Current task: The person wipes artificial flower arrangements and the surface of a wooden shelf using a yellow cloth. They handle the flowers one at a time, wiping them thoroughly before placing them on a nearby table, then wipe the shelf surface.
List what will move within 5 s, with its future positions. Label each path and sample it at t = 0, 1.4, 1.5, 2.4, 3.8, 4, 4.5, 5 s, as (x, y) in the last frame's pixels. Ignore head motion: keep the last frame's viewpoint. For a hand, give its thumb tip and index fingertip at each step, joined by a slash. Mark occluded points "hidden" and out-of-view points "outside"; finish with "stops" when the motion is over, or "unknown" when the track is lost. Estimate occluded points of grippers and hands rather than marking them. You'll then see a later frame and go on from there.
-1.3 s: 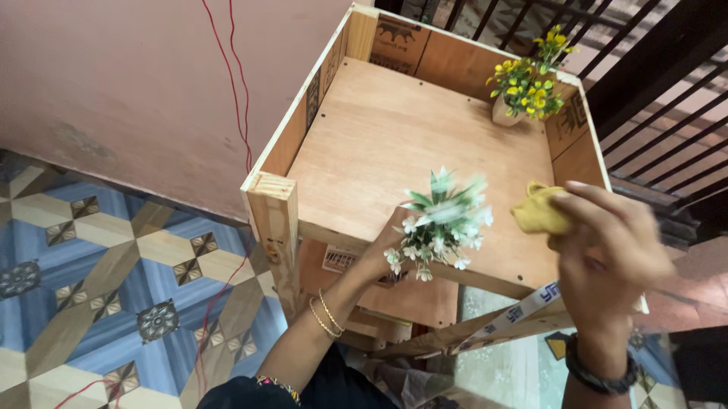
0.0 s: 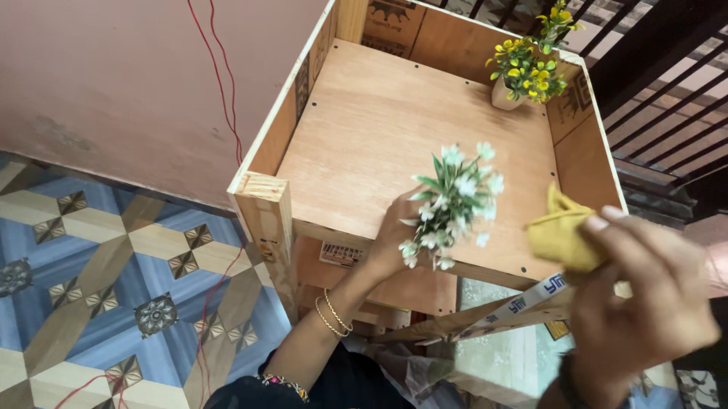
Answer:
white artificial flowers in pot: (448, 210) (455, 196) (450, 194) (446, 212) (471, 203) (480, 197) (477, 222) (471, 222)
yellow cloth: (562, 234) (503, 212) (541, 205) (504, 216) (491, 283) (485, 288) (462, 303) (475, 261)
left hand: (451, 245)/(451, 219) (439, 231)/(435, 190) (440, 233)/(448, 205) (443, 248)/(449, 214) (470, 221)/(450, 155) (467, 213)/(428, 137) (469, 255)/(469, 164) (462, 244)/(471, 195)
right hand: (597, 249)/(585, 226) (519, 212)/(512, 210) (568, 207)/(561, 196) (495, 227)/(509, 208) (503, 281)/(529, 233) (505, 283)/(529, 238) (483, 295)/(508, 248) (499, 254)/(503, 252)

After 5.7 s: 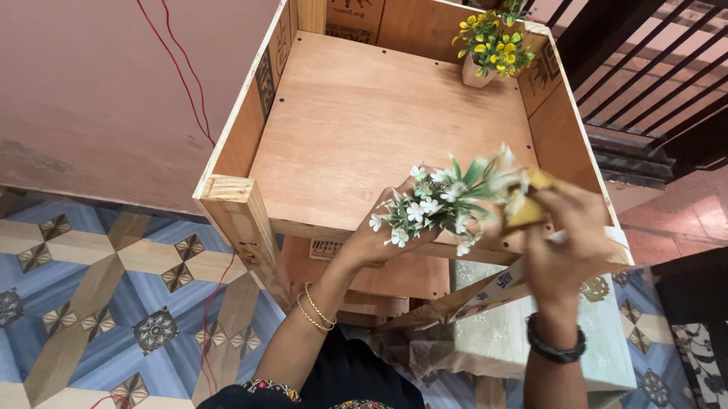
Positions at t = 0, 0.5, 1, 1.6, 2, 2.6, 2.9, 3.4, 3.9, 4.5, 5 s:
white artificial flowers in pot: (441, 202) (439, 205) (444, 203) (444, 204) (425, 205) (398, 213) (407, 216) (444, 289) (568, 362) (551, 278) (535, 252)
yellow cloth: (527, 200) (512, 178) (398, 249) (375, 236) (469, 197) (464, 212) (482, 223) (480, 348) outside outside outside
left hand: (439, 232)/(437, 176) (441, 230)/(438, 184) (442, 228)/(444, 184) (438, 237)/(434, 185) (443, 231)/(445, 175) (435, 230)/(429, 176) (431, 238)/(425, 182) (466, 318)/(468, 236) (563, 387)/(570, 315) (544, 288)/(547, 260) (527, 254)/(520, 233)
right hand: (533, 197)/(536, 185) (539, 176)/(531, 162) (374, 276)/(360, 253) (365, 281)/(360, 260) (494, 206)/(485, 200) (462, 209)/(473, 200) (498, 236)/(490, 210) (505, 347)/(502, 325) (553, 397)/(564, 367) (621, 401)/(625, 392) outside/(597, 401)

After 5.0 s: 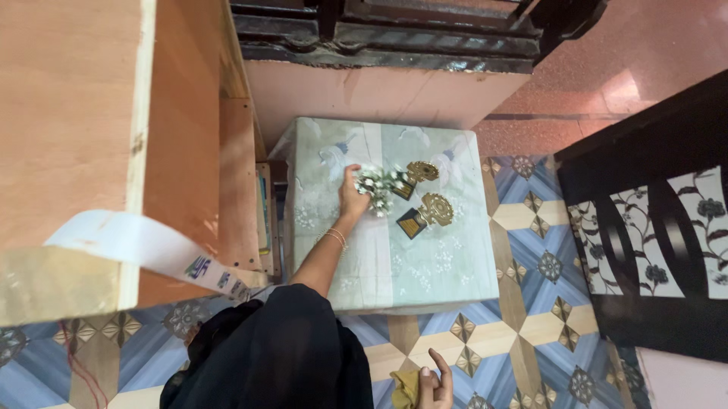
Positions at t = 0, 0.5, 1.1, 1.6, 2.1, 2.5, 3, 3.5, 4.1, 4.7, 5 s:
white artificial flowers in pot: (378, 185) (360, 197) (360, 197) (360, 197) hidden hidden hidden hidden hidden hidden hidden
yellow cloth: (406, 387) (398, 367) (330, 295) (329, 343) (287, 347) (139, 362) outside outside outside outside outside
left hand: (370, 189)/(358, 165) (355, 219)/(327, 186) outside outside outside outside outside outside outside outside outside
right hand: (425, 364)/(435, 346) (419, 342)/(416, 326) (340, 298)/(351, 273) (327, 327)/(342, 306) (294, 339)/(311, 313) (154, 366)/(157, 333) outside outside outside outside unknown

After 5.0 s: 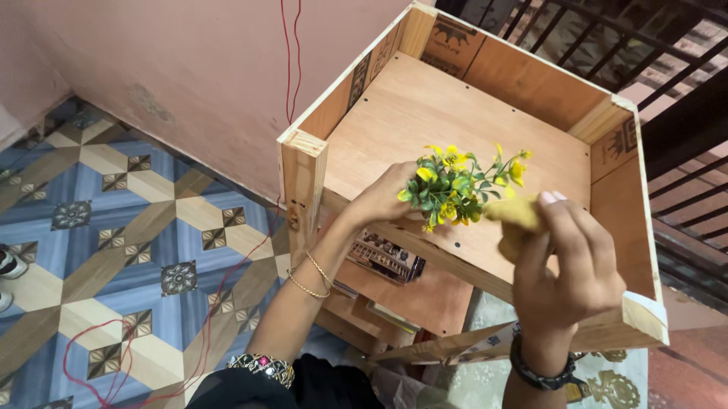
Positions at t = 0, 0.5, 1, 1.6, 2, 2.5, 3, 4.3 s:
yellow artificial flowers in pot: (453, 189) (452, 188) (454, 188) (449, 184) (451, 186) (445, 185) (445, 176) (449, 194)
yellow cloth: (515, 218) (536, 236) (490, 232) (520, 240) (431, 240) (404, 233) (399, 201) (378, 229)
right hand: (544, 217)/(541, 203) (560, 243)/(566, 217) (511, 250)/(508, 227) (530, 241)/(542, 231) (459, 239)/(461, 220) (429, 237)/(427, 217) (417, 216)/(416, 199) (405, 256)/(385, 222)

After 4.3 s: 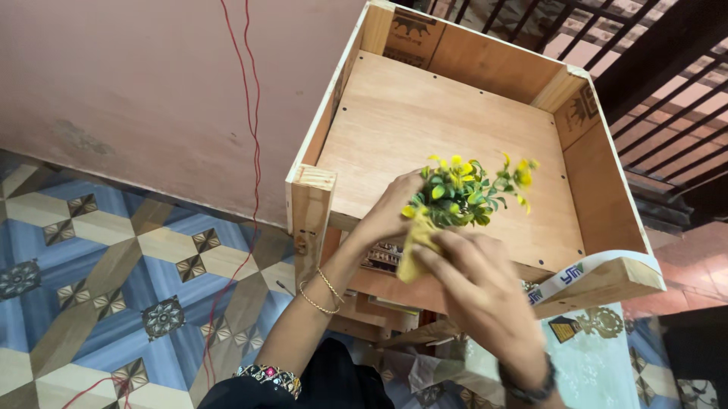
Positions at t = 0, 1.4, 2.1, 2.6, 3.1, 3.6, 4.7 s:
yellow artificial flowers in pot: (461, 193) (441, 169) (458, 182) (445, 184) (445, 183) (446, 190) (444, 184)
yellow cloth: (416, 247) (477, 193) (493, 218) (522, 241) (530, 205) (523, 196) (499, 227)
left hand: (437, 205)/(438, 187) (432, 200)/(431, 167) (439, 202)/(447, 180) (436, 205)/(439, 180) (426, 205)/(434, 188) (420, 210)/(431, 182) (428, 212)/(430, 169)
right hand: (446, 266)/(425, 241) (501, 197)/(497, 179) (506, 215)/(498, 195) (548, 234)/(549, 221) (547, 209)/(543, 194) (526, 209)/(528, 190) (521, 220)/(505, 201)

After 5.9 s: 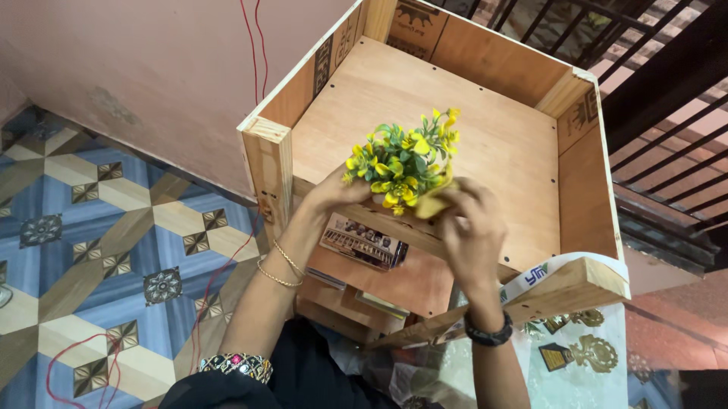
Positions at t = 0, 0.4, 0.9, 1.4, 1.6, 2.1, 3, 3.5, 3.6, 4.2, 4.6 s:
yellow artificial flowers in pot: (404, 165) (385, 175) (380, 173) (395, 163) (405, 169) (396, 166) (410, 177) (411, 172) (409, 172) (403, 140) (372, 142)
yellow cloth: (433, 200) (408, 164) (395, 149) (343, 162) (309, 176) (403, 165) (445, 212) (416, 228) (442, 231) (402, 255) (397, 246)
left hand: (377, 184)/(390, 167) (383, 199)/(395, 169) (373, 202)/(388, 178) (365, 182)/(389, 173) (392, 200)/(409, 182) (385, 196)/(387, 157) (387, 199)/(386, 160) (387, 199)/(384, 157) (385, 197)/(382, 156) (398, 190)/(403, 166) (378, 221)/(343, 139)
right hand: (452, 211)/(447, 190) (415, 199)/(413, 169) (417, 191)/(409, 167) (363, 171)/(359, 143) (325, 183)/(316, 163) (413, 191)/(413, 162) (450, 234)/(445, 205) (440, 237)/(442, 217) (471, 228)/(479, 208) (423, 252)/(441, 242) (423, 238)/(440, 237)

